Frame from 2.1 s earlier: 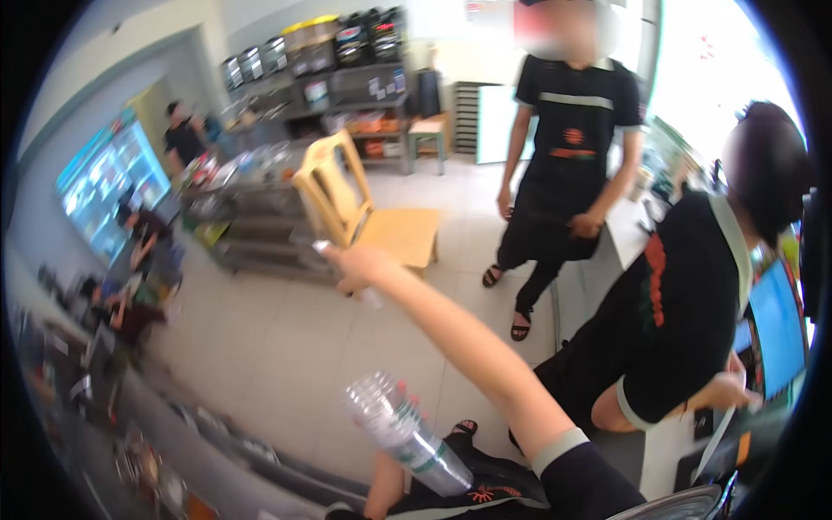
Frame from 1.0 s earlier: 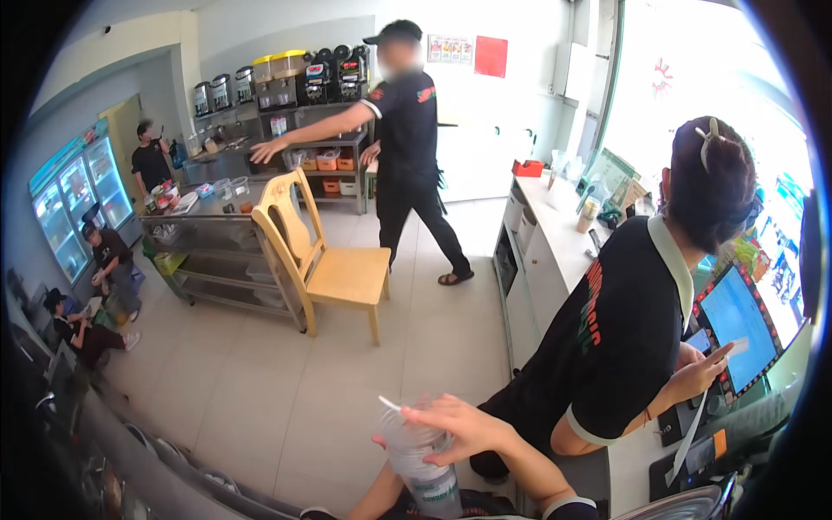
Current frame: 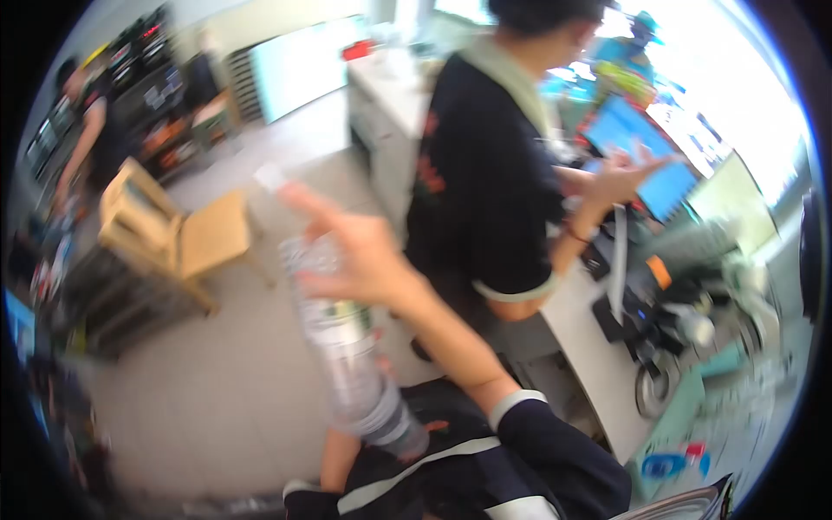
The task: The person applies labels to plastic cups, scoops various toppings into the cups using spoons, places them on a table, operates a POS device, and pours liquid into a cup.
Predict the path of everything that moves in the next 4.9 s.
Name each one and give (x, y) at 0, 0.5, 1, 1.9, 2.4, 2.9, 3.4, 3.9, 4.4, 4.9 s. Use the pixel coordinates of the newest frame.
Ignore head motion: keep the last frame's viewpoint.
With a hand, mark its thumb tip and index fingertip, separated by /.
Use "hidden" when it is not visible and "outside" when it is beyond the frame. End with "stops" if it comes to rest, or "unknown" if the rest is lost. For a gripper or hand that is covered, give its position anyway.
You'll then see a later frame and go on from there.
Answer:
stack of clear plastic cups: (348, 351) (372, 341) (290, 252) (323, 285) (331, 357) (359, 335) (452, 446) (418, 482) (399, 470) (436, 491)
white printed label: (270, 178) (260, 204) (319, 177) (401, 342) (440, 408) (491, 486) outside (516, 494) (474, 449) (599, 482)
white printed label: (288, 251) (299, 238) (307, 229) hidden hidden hidden hidden hidden hidden hidden
clear plastic cup: (394, 426) (401, 415) (334, 303) (359, 392) (338, 456) (325, 467) (335, 478) (335, 479) (334, 473) (328, 472)
left hand: (350, 350)/(373, 330) (364, 352)/(359, 309) (292, 283)/(302, 248) (280, 325)/(355, 246) (272, 359)/(364, 329) (286, 300)/(425, 308) (429, 427)/(483, 458) (447, 427)/(472, 473) (455, 420)/(475, 468) (419, 451)/(448, 488)
right hand: (314, 274)/(301, 181) (317, 266)/(282, 202) (311, 225)/(329, 182) (354, 412)/(404, 351) (317, 467)/(377, 451) (317, 491)/(361, 427) outside (402, 507)/(504, 515) (394, 496)/(470, 475) (468, 509)/(569, 511)

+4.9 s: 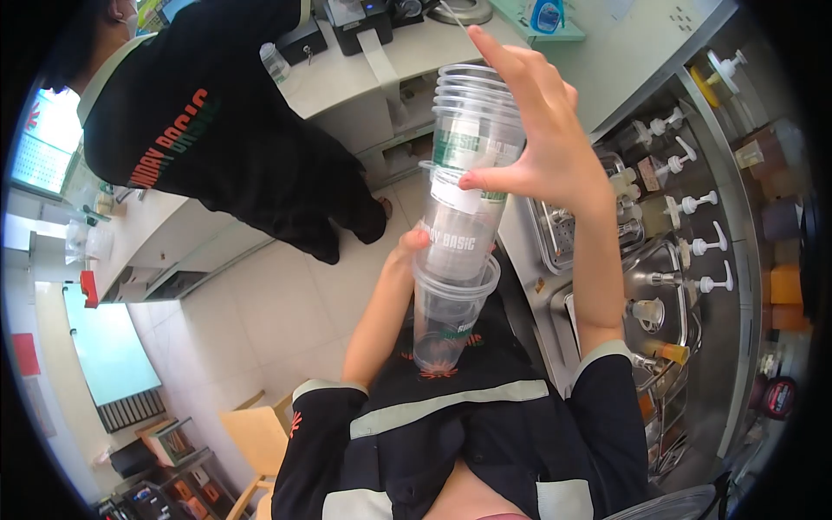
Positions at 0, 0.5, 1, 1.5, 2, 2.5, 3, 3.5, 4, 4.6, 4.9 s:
stack of clear plastic cups: (462, 214) (365, 167) (347, 81) (312, 50) (389, 58) (379, 55) (358, 67) (482, 333) (578, 372) (568, 440) (587, 425)
white printed label: (452, 16) (419, 196) (354, 125) hidden hidden hidden hidden hidden hidden hidden hidden
clear plastic cup: (445, 338) (397, 292) (369, 215) (520, 32) outside outside hidden hidden hidden hidden hidden
clear plastic cup: hidden hidden hidden hidden hidden hidden (365, 41) (502, 301) (601, 318) (551, 414) (568, 399)
red-handled strainer ladle: hidden (608, 368) (608, 368) (608, 368) (608, 368) (608, 368) (608, 368) (608, 368) (599, 369) (602, 350) (601, 353)
left hand: (414, 231)/(481, 207) (349, 219)/(400, 159) (272, 138)/(385, 54) (362, 56)/(409, 41) (376, 72)/(385, 63) (369, 79)/(364, 64) (346, 100)/(360, 27) (464, 296)/(541, 256) (574, 302)/(624, 305) (522, 398)/(596, 401) (545, 380)/(609, 390)
right hand: (484, 176)/(488, 48) (410, 208)/(419, 186) (419, 270)/(399, 189) (545, 69)/(519, 46) outside outside (385, 50)/(380, 52) (501, 335)/(507, 322) (607, 385)/(613, 384) (605, 371)/(608, 372) (612, 385)/(615, 389)

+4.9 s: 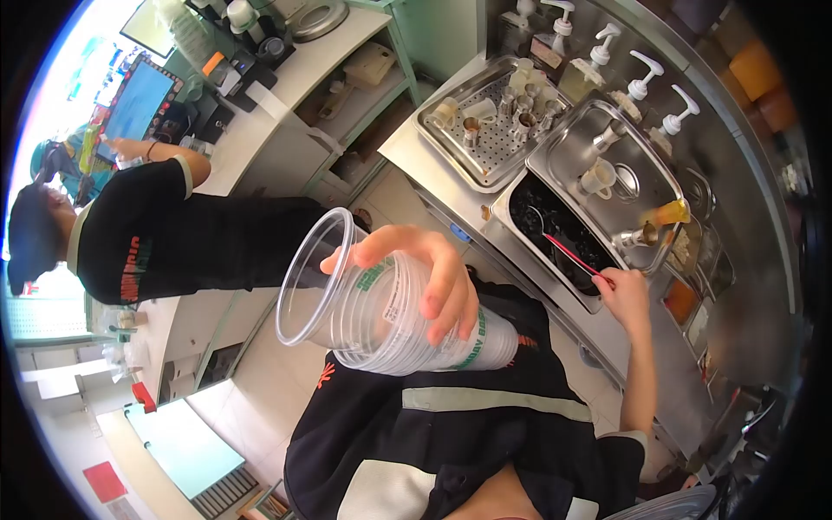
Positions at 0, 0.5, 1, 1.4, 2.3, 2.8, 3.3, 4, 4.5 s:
stack of clear plastic cups: (419, 318) (467, 237) (478, 246) (494, 238) (665, 357) (671, 357) (693, 343) (705, 356) (704, 364)
clear plastic cup: (341, 286) (484, 213) (519, 226) (541, 235) (697, 351) (691, 345) (709, 333) (721, 348) (723, 357)
red-handled strainer ladle: (562, 247) (579, 269) (579, 264) (583, 277) (599, 263) stops
red-handled metal spoon: hidden hidden hidden (705, 312) (706, 326) (713, 318) (716, 348) (713, 352) (704, 357)
left hand: (335, 277)/(353, 256) (462, 236)/(478, 176) (513, 237)/(524, 187) (531, 244)/(544, 185) (697, 375)/(697, 313) (691, 355)/(699, 316) (710, 343)/(714, 311) (719, 356)/(727, 326) (721, 364)/(729, 336)
right hand: (596, 279)/(604, 281) (604, 316)/(604, 320) (604, 333)/(607, 337) (620, 323)/(626, 320) (696, 321)/(700, 317) (713, 325)/(710, 324) (715, 351)/(717, 350) (710, 365)/(720, 360) (717, 376)/(717, 376)

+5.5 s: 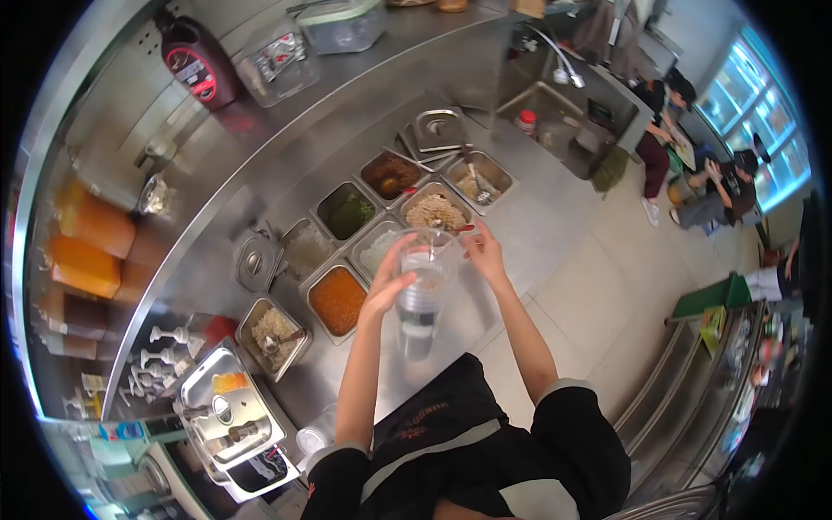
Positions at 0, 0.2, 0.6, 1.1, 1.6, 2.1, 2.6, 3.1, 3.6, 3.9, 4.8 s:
stack of clear plastic cups: (419, 312) (454, 416) (575, 499) (624, 481) outside (387, 420) (321, 379) stops
clear plastic cup: (424, 266) (471, 374) (654, 471) outside hidden hidden hidden hidden hidden hidden hidden
clear plastic cup: hidden hidden hidden hidden hidden (560, 423) (439, 363) (335, 324) outside outside outside
clear plastic cup: hidden hidden hidden hidden hidden (584, 424) (465, 351) (427, 289) (284, 514) outside (270, 514)
left hand: (418, 274)/(413, 236) (437, 359)/(479, 347) (588, 437)/(602, 454) (619, 424)/(640, 434) (564, 495)/(589, 467) (414, 406)/(414, 376) (421, 390)/(397, 348) (319, 390)/(289, 343) outside outside outside
right hand: (473, 238)/(477, 225) (510, 367)/(501, 348) (663, 490)/(666, 486) (686, 519)/outside (597, 497)/(595, 487) (582, 434)/(584, 423) (508, 347)/(497, 343) (485, 273)/(479, 270) (292, 503)/(284, 497) (278, 459)/(278, 455) (273, 471)/(276, 467)

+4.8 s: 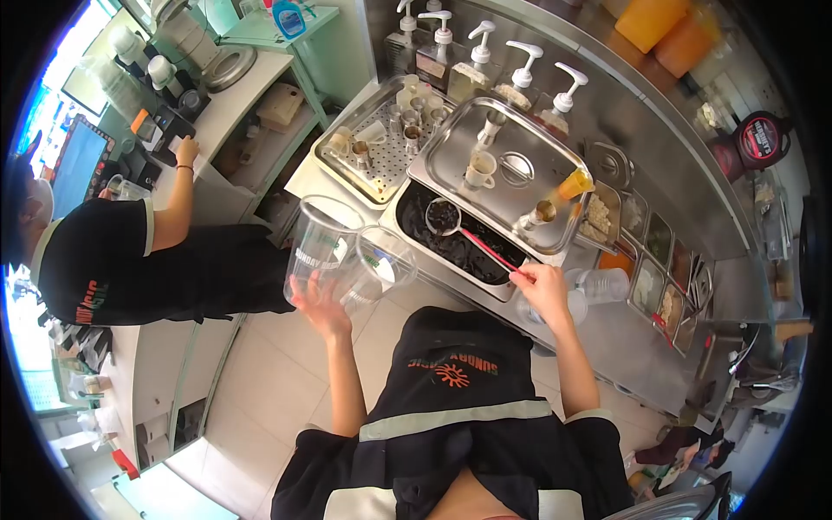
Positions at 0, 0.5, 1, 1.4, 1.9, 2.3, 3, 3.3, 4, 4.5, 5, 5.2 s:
clear plastic cup: (320, 247) (351, 216) (318, 231) (310, 253) (388, 240) (396, 233) (625, 322) (622, 318) (623, 294) (617, 281) (607, 305) (609, 288)
clear plastic cup: (370, 266) (399, 241) (355, 248) (340, 281) (411, 288) (373, 277) (609, 390) (621, 351) (631, 318) (630, 304) (621, 325) (623, 311)
red-handled strainer ladle: (481, 246) (470, 256) (462, 244) (482, 248) (475, 252) (487, 256) (527, 254) stops
red-handled metal spoon: hidden hidden hidden hidden hidden hidden (654, 304) (659, 302) (656, 298) (685, 298) (653, 272) (666, 275)
left hand: (290, 298)/(295, 277) (327, 259)/(310, 246) (294, 275)/(315, 260) (287, 298)/(313, 278) (331, 270)/(348, 262) (341, 276)/(376, 267) (619, 341)/(626, 335) (609, 329)/(610, 331) (615, 311)/(610, 307) (604, 308)/(601, 297) (597, 326)/(591, 316) (596, 314)/(593, 303)
right hand: (515, 275)/(519, 276) (522, 296)/(527, 295) (488, 265)/(491, 266) (512, 283)/(517, 282) (514, 304)/(519, 303) (521, 297)/(522, 292) (657, 308)/(659, 304) (661, 301)/(660, 299) (661, 299)/(660, 297) (690, 307)/(694, 302) (662, 278)/(662, 274) (673, 283)/(675, 278)

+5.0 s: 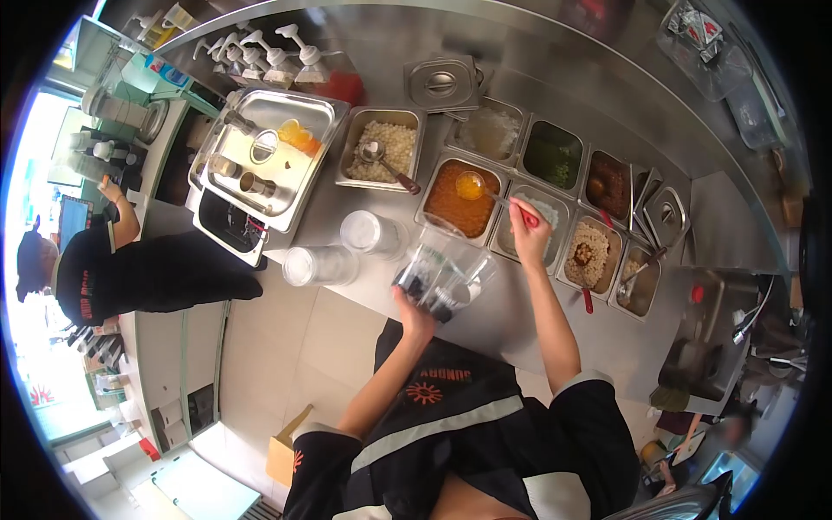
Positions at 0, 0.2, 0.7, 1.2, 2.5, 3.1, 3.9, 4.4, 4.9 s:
clear plastic cup: (426, 257) (434, 235) (422, 248) (445, 236) (547, 236) (560, 207) outside hidden hidden
clear plastic cup: (460, 282) (468, 263) (458, 257) (478, 258) (558, 277) (571, 260) outside hidden hidden
red-handled metal spoon: (504, 203) (512, 203) (512, 194) (547, 258) (560, 273) hidden hidden hidden hidden
red-handled metal spoon: (585, 289) (585, 289) (585, 289) (585, 289) (599, 277) (613, 286) hidden hidden (541, 410)
left hand: (393, 286)/(410, 273) (400, 270)/(419, 256) (396, 278)/(413, 262) (421, 269)/(443, 253) (513, 242)/(523, 239) (513, 228)/(532, 224) (477, 466)/(476, 459) (429, 376)/(436, 372) (372, 291)/(360, 271)
right hand: (511, 209)/(512, 203) (517, 215)/(518, 206) (529, 201)/(526, 198) (565, 270)/(574, 254) (606, 286)/(607, 284) (619, 309)/(623, 303) outside outside outside

